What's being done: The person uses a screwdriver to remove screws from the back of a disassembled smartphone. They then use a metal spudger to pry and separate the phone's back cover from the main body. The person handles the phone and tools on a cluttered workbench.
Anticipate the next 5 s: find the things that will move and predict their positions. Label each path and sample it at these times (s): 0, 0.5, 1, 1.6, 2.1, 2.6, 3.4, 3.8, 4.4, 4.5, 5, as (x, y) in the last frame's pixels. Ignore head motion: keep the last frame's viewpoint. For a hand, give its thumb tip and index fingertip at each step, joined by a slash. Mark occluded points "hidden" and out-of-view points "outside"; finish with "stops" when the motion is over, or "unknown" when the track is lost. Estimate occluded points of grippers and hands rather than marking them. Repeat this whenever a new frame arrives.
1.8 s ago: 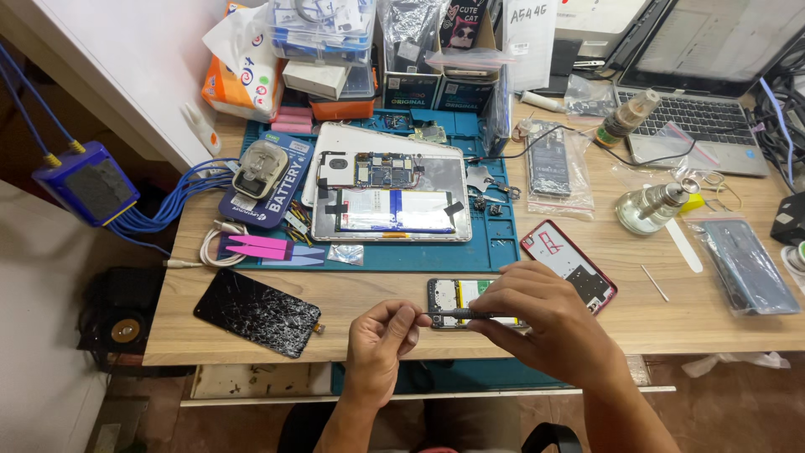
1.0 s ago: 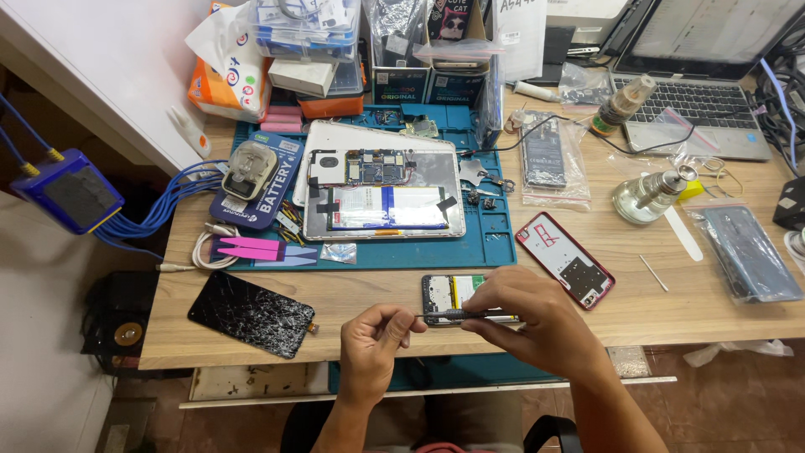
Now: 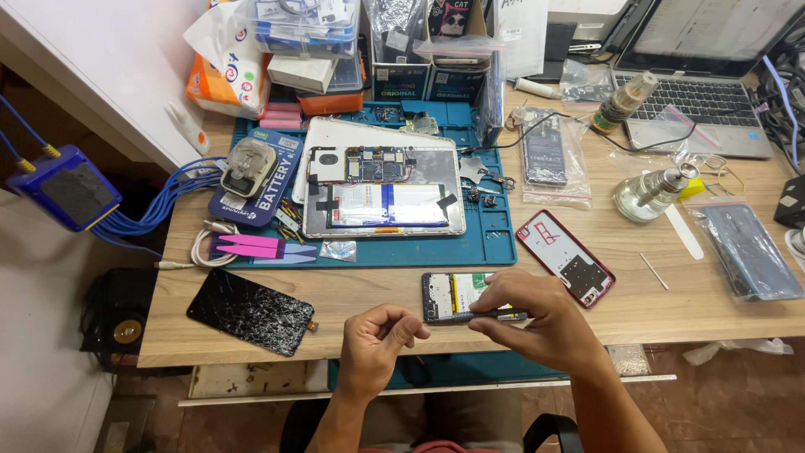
dark precision screwdriver: (475, 315) (474, 307) (457, 301) (455, 301) (453, 300) (466, 310) (466, 315) (464, 313) (449, 303) stops
left hand: (418, 319)/(422, 328) (374, 317)/(412, 307) (432, 340)/(423, 320) (431, 342)/(422, 323) (402, 327)/(398, 312) (413, 318)/(422, 318) (419, 325)/(419, 322) (384, 324)/(410, 324) (434, 344)/(421, 318) stops
right hand: (468, 323)/(477, 316) (472, 318)/(475, 301) (447, 308)/(455, 304) (443, 310)/(452, 302) (442, 312)/(448, 303) (465, 324)/(469, 306) (467, 323)/(465, 318) (456, 324)/(462, 316) (441, 308)/(451, 304) stops

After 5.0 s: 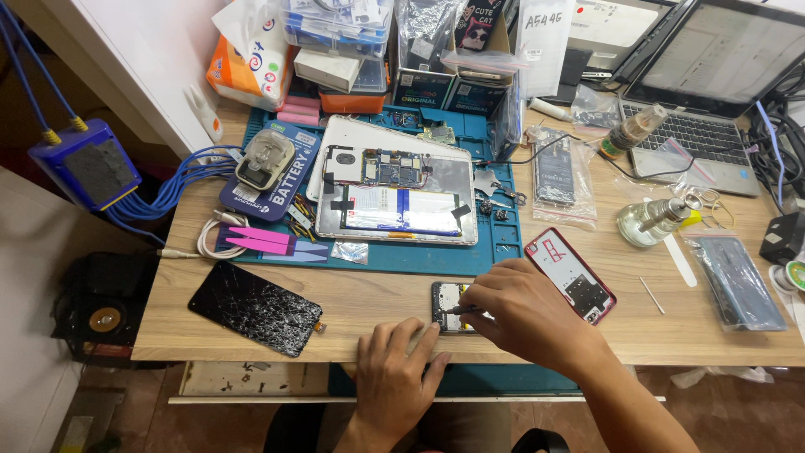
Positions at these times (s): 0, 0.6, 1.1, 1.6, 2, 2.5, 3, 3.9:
dark precision screwdriver: (467, 310) (463, 310) (444, 315) (443, 314) (449, 313) (448, 315) (658, 317) (642, 322)
opened smartphone with yellow-edged battery: (458, 305) (458, 305) (458, 305) (458, 305) (458, 305) (458, 305) (531, 314) (501, 331)
left hand: (449, 351)/(438, 326) (448, 351)/(437, 326) (444, 352)/(437, 330) (444, 352)/(440, 329) (443, 351)/(442, 328) (443, 349)/(442, 331) (471, 341)/(470, 296) (492, 379)/(463, 330)
right hand: (462, 316)/(469, 310) (453, 313)/(471, 313) (440, 332)/(452, 303) (444, 305)/(445, 318) (443, 310)/(468, 307) (450, 309)/(466, 308) (637, 309)/(643, 298) (616, 315)/(623, 304)

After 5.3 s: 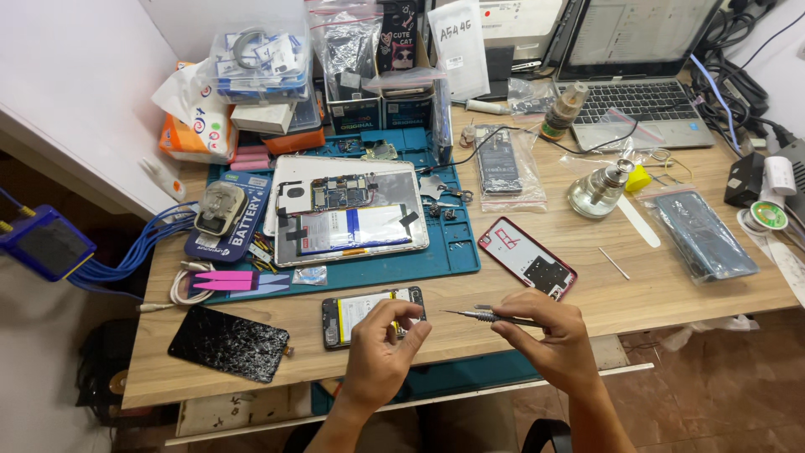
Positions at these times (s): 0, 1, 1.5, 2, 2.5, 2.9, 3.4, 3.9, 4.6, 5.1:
dark precision screwdriver: (498, 317) (474, 319) (466, 299) (465, 290) (464, 291) (454, 290) (437, 300) (434, 298) (429, 295) (496, 288)
opened smartphone with yellow-edged battery: (370, 315) (370, 315) (376, 312) (400, 315) (402, 315) stops
left hand: (427, 325)/(422, 316) (414, 323)/(417, 325) (409, 335)/(400, 299) (432, 341)/(425, 303) (433, 341)/(425, 303) stops
right hand: (493, 327)/(494, 312) (461, 327)/(464, 317) (464, 308)/(462, 298) (460, 294)/(467, 291) (460, 295)/(466, 291) (450, 293)/(459, 292) (432, 306)/(450, 291) (446, 283)/(442, 287) (441, 281)/(452, 289) (447, 277)/(458, 273)

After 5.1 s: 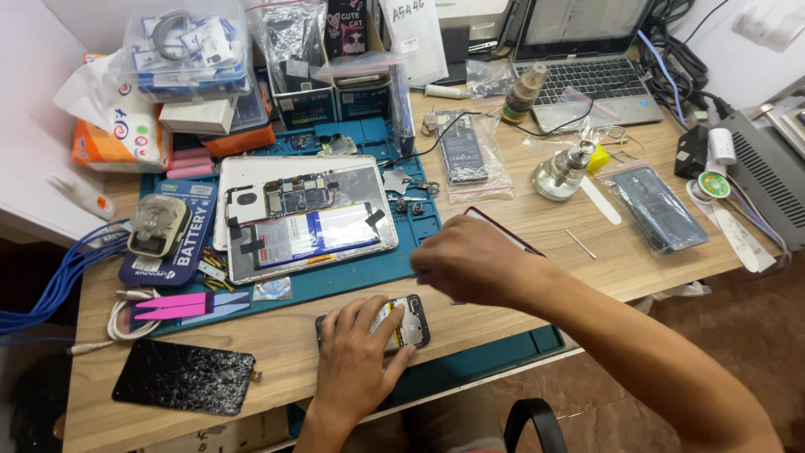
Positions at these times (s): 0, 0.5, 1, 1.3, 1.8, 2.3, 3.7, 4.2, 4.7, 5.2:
dark precision screwdriver: (471, 283) (536, 270) (534, 278) (478, 307) (461, 316) (458, 314) (443, 291) (429, 293) (421, 292) (429, 286)
left hand: (412, 348)/(401, 312) (415, 346)/(405, 307) (420, 339)/(404, 295) (405, 313)/(412, 299) (405, 316)/(408, 312) (404, 334)/(412, 311) (415, 338)/(402, 301) stops
right hand: (420, 278)/(431, 273) (536, 278)/(538, 268) (525, 282)/(526, 270) (477, 316)/(477, 303) (454, 324)/(453, 309) (456, 325)/(456, 308) (439, 295)/(447, 291) (428, 308)/(433, 281) (414, 297)/(452, 286) (436, 302)/(416, 271)

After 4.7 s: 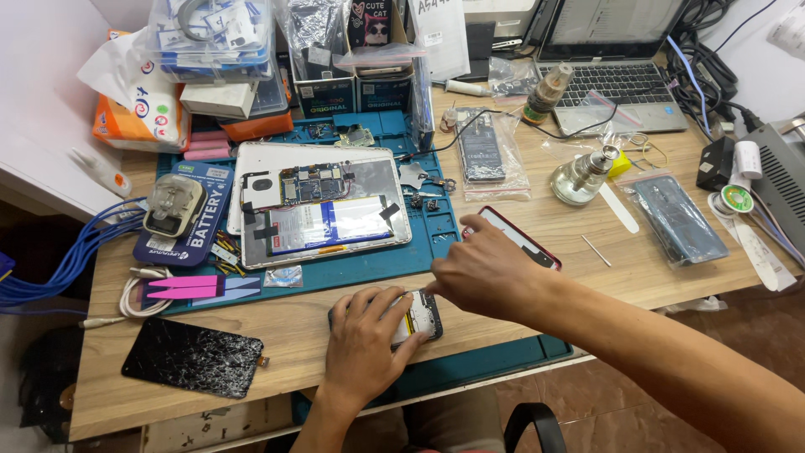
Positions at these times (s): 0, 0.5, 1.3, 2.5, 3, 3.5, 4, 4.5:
dark precision screwdriver: (431, 288) (440, 283) (552, 222) (447, 317) (448, 319) (459, 323) (474, 320) (473, 322)
left hand: (425, 334)/(412, 302) (424, 334)/(411, 301) (421, 336)/(412, 298) (391, 304)/(402, 310) (400, 314)/(399, 311) (405, 323)/(405, 317) (415, 334)/(417, 314) (416, 329)/(409, 292)
right hand: (424, 293)/(464, 284) (446, 300)/(427, 267) (539, 232)/(543, 215) (447, 326)/(449, 316) (448, 331)/(452, 317) (455, 330)/(457, 318) (471, 332)/(471, 315) (471, 329)/(476, 324)

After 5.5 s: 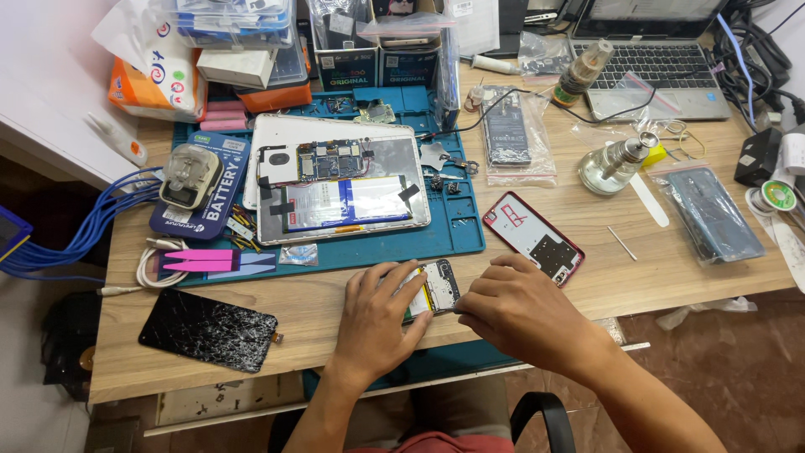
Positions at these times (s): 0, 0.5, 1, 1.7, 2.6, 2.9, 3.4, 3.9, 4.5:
dark precision screwdriver: (458, 310) (476, 307) (486, 314) (483, 312) (483, 314) (483, 313) (486, 311) (476, 310) (465, 312)
left hand: (429, 313)/(425, 274) (422, 305)/(431, 298) (431, 307)/(435, 303) (423, 307)/(428, 303) (424, 310)/(426, 305) (427, 312)/(428, 308) (431, 317)/(430, 316) (418, 328)/(408, 288) (415, 320)/(407, 290)
right hand: (456, 316)/(465, 310) (478, 318)/(486, 311) (484, 325)/(491, 319) (481, 322)/(487, 312) (484, 324)/(490, 312) (486, 325)/(486, 317) (480, 322)/(483, 306) (476, 319)/(478, 311) (461, 316)/(466, 313)

